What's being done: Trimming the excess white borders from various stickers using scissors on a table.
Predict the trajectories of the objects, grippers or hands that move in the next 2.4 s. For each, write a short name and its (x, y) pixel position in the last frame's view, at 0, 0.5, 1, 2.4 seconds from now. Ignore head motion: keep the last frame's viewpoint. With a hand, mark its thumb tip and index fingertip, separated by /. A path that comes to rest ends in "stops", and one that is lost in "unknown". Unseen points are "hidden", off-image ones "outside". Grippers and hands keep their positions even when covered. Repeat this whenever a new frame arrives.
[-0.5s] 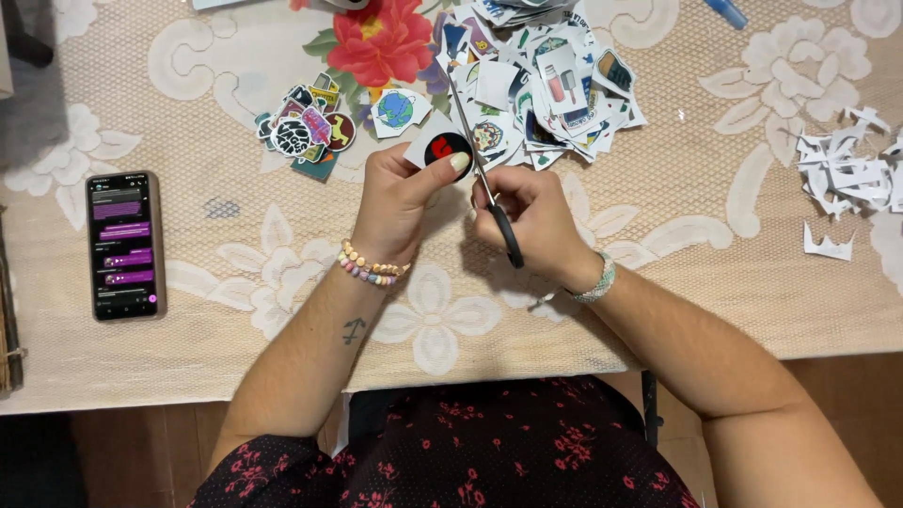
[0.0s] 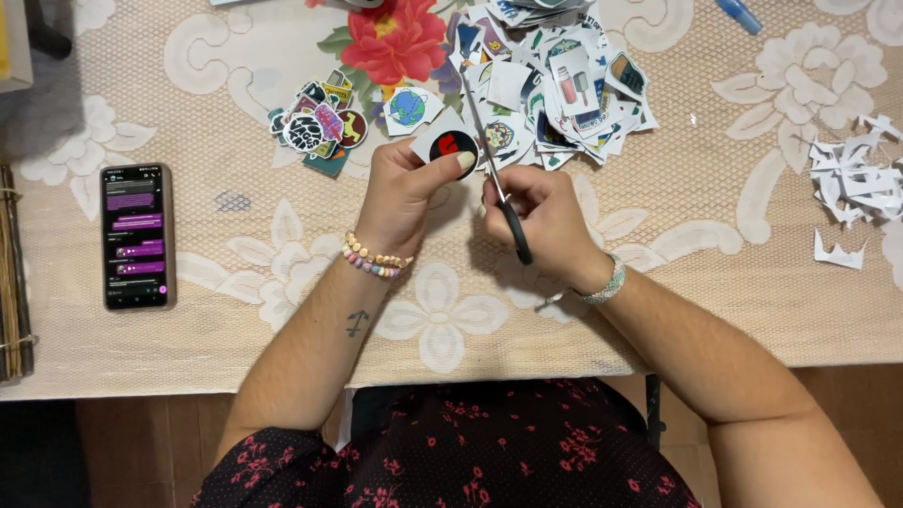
black-handled scissors: (491, 169) (545, 123) hidden (515, 201)
round black and red sticker: (450, 145) (462, 157) (484, 157) (483, 171)
white paper trimming: (480, 164) (498, 162) hidden hidden
left hand: (470, 163)/(460, 158) (498, 165)/(486, 160) (494, 174)/(486, 163) (483, 171)/(477, 177)
right hand: (472, 206)/(482, 202) (497, 158)/(519, 152) (695, 78)/(718, 64) (489, 232)/(500, 225)

